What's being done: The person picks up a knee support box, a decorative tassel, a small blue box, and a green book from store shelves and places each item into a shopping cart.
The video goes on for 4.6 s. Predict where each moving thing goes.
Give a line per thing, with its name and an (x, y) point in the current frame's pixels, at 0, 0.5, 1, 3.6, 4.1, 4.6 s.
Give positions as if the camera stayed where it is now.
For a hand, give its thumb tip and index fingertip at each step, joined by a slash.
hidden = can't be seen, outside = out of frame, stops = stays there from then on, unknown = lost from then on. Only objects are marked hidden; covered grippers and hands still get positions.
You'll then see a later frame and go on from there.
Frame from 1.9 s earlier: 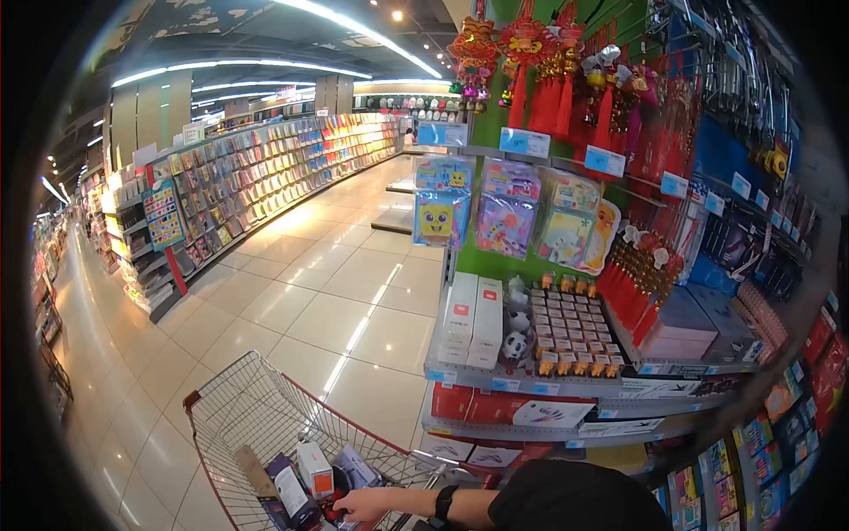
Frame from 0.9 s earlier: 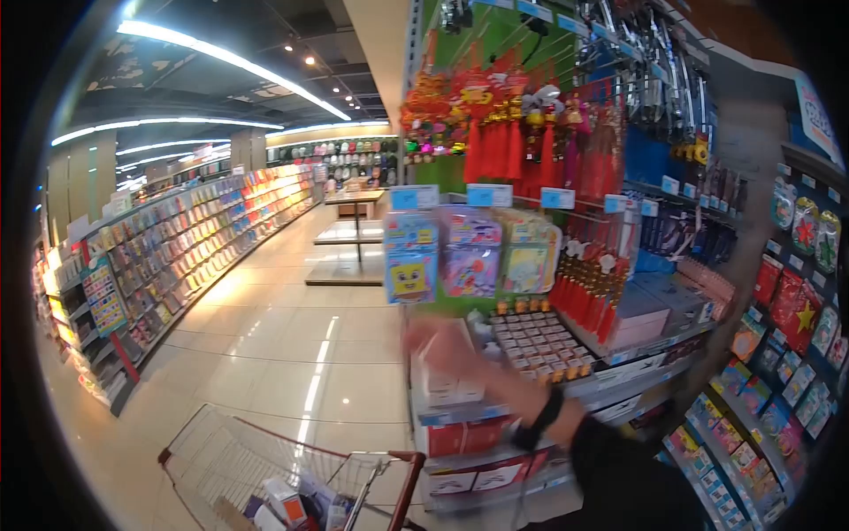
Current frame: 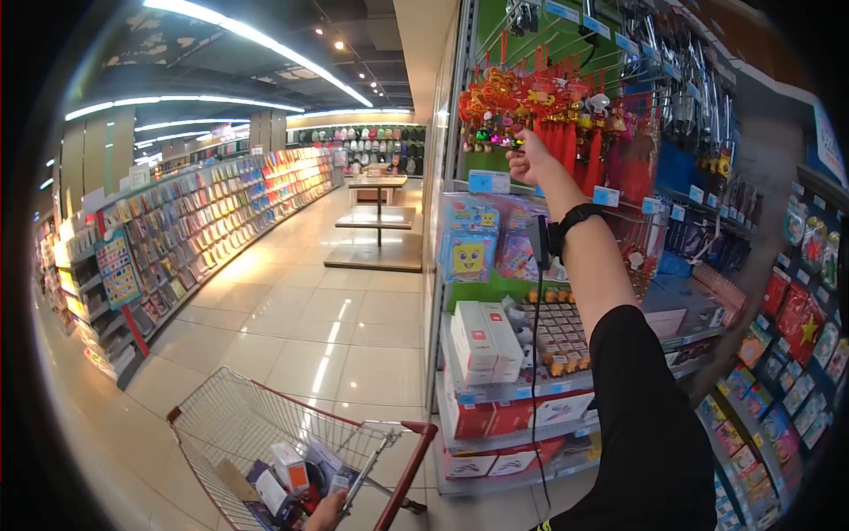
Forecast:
wire shopping cart with red trim: (284, 458) (284, 458) (284, 458) hidden hidden outside

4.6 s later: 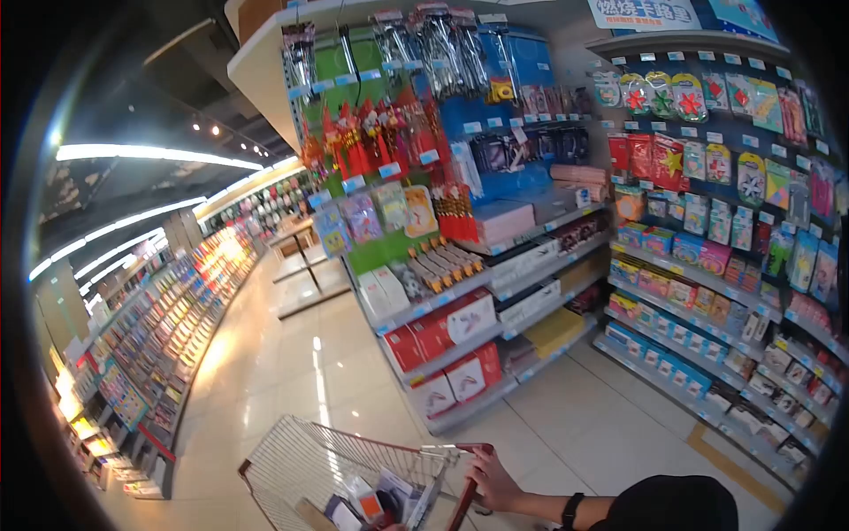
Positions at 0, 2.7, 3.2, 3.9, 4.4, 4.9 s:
wire shopping cart with red trim: (348, 485) outside outside outside outside outside
left hand: (399, 530)/(403, 526) outside unknown
right hand: (470, 492)/(467, 477) outside unknown

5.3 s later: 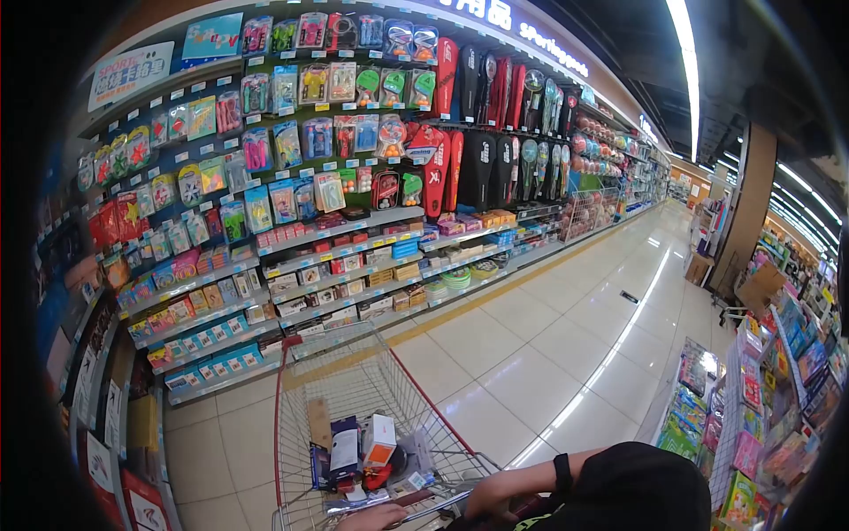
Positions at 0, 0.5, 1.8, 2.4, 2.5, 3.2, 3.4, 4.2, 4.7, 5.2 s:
wire shopping cart with red trim: (361, 435) (374, 422) (435, 375) (495, 339) (503, 334) (552, 323) (562, 319) (594, 301) (605, 290) (620, 286)
left hand: (402, 513)/(406, 517) (414, 510)/(417, 508) (459, 419)/(460, 422) (505, 375)/(507, 384) (512, 374)/(514, 382) (542, 362)/(543, 369) (544, 360)/(546, 367) (572, 334)/(570, 341) (590, 317)/(589, 324) (606, 312)/(603, 319)
right hand: (517, 514)/(486, 521) (526, 517)/(484, 530) (515, 443)/(516, 435) (566, 390)/(567, 390) (570, 388)/(571, 389) (599, 375)/(599, 375) (605, 372)/(604, 372) (604, 358)/(605, 356) (616, 338)/(618, 336) (632, 325)/(635, 324)

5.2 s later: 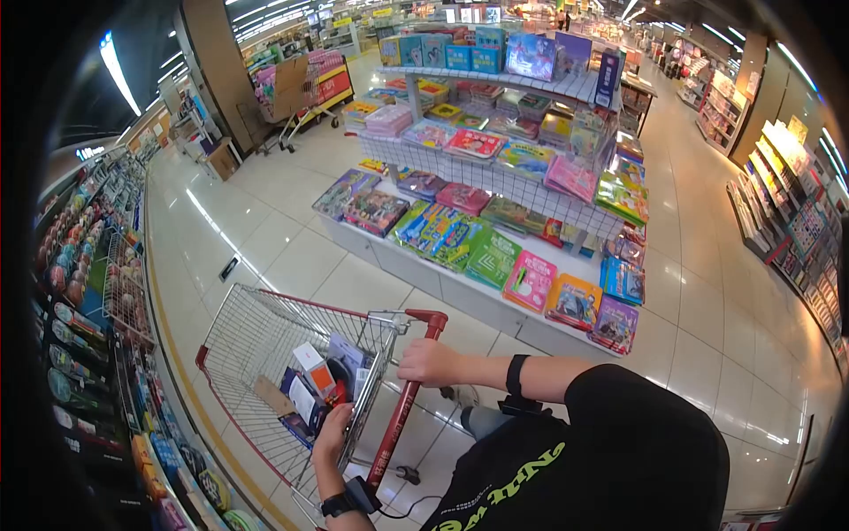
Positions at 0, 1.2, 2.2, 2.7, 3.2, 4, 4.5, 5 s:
wire shopping cart with red trim: (299, 378) (268, 252) (272, 217) (273, 216) (266, 234) (254, 271) stops
small blue box: (487, 60) (487, 60) (485, 61) (487, 63) (419, 135) (295, 281) (326, 309) (321, 313)
left hand: (348, 409)/(356, 409) (297, 292)/(305, 296) (290, 235)/(298, 240) (292, 240)/(298, 246) (288, 261)/(293, 267) (303, 269)/(307, 272) (303, 273)/(309, 280) (298, 275)/(305, 282)
right hand: (410, 378)/(412, 375) (342, 258)/(332, 249) (481, 67)/(487, 46) (483, 66)/(486, 52) (402, 114)/(408, 97) (280, 254)/(271, 256) (301, 282)/(296, 282) (312, 213)/(314, 208)

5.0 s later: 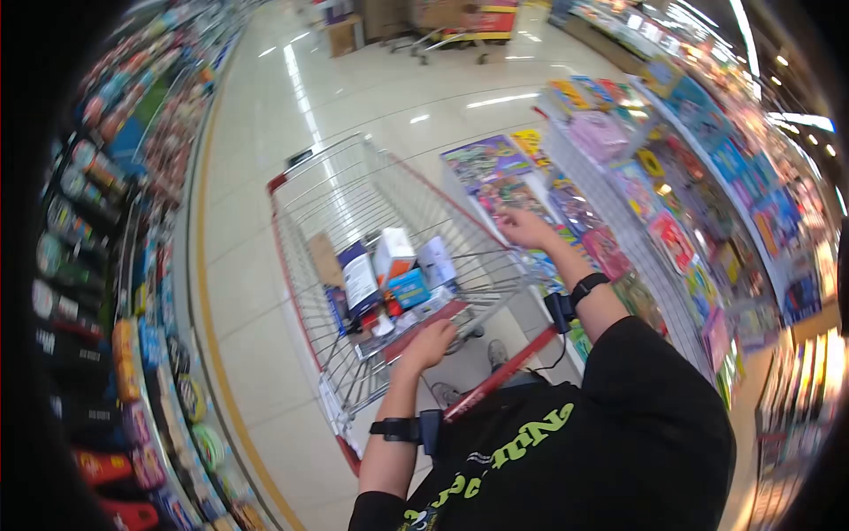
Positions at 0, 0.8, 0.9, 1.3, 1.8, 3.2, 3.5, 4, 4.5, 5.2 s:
wire shopping cart with red trim: (378, 272) (431, 339) (449, 353) (462, 435) (451, 522) outside outside outside outside outside
left hand: (453, 327)/(452, 330) (428, 384)/(436, 375) (435, 402)/(440, 398) (446, 464)/(447, 460) outside outside outside outside outside outside
right hand: (498, 233)/(498, 220) (539, 356)/(545, 350) (541, 381)/(548, 372) (543, 478)/(555, 466) outside outside outside outside outside outside

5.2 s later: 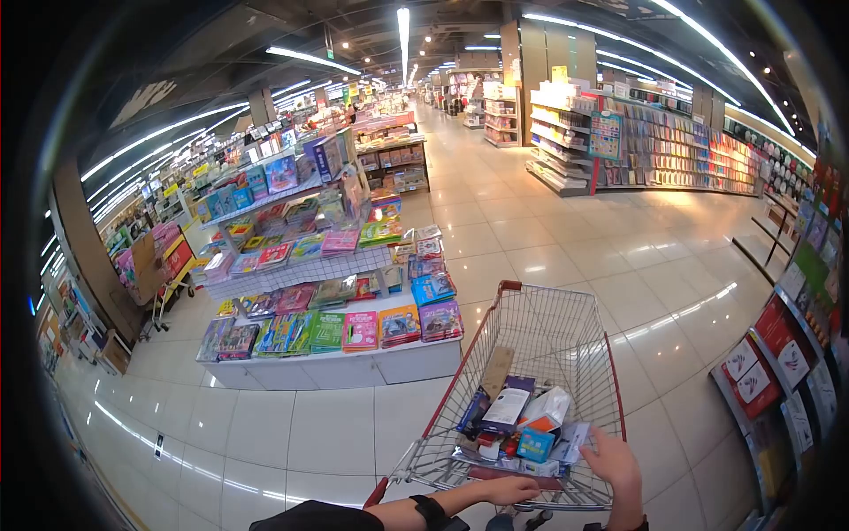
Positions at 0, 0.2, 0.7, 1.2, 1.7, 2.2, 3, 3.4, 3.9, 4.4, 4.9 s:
wire shopping cart with red trim: (531, 388) (548, 364) (569, 328) (567, 292) (554, 261) (549, 240) (538, 198) (533, 186) (526, 174) (523, 163) (522, 149)
left hand: (537, 494)/(537, 495) (554, 468)/(553, 471) (580, 411)/(576, 417) (585, 363)/(583, 370) (580, 311)/(579, 320) (572, 281)/(571, 288) (560, 216)/(559, 228) (551, 202)/(553, 207) (533, 181)/(530, 183) (530, 174)/(527, 177) (524, 165)/(522, 165)
right hand: (583, 451)/(596, 430) (600, 423)/(611, 404) (608, 363)/(613, 346) (599, 319)/(601, 308) (623, 261)/(629, 256) (605, 256)/(612, 260) (572, 216)/(579, 218) (560, 200)/(566, 202) (547, 188)/(552, 191) (538, 180)/(543, 183) (521, 154)/(515, 158)

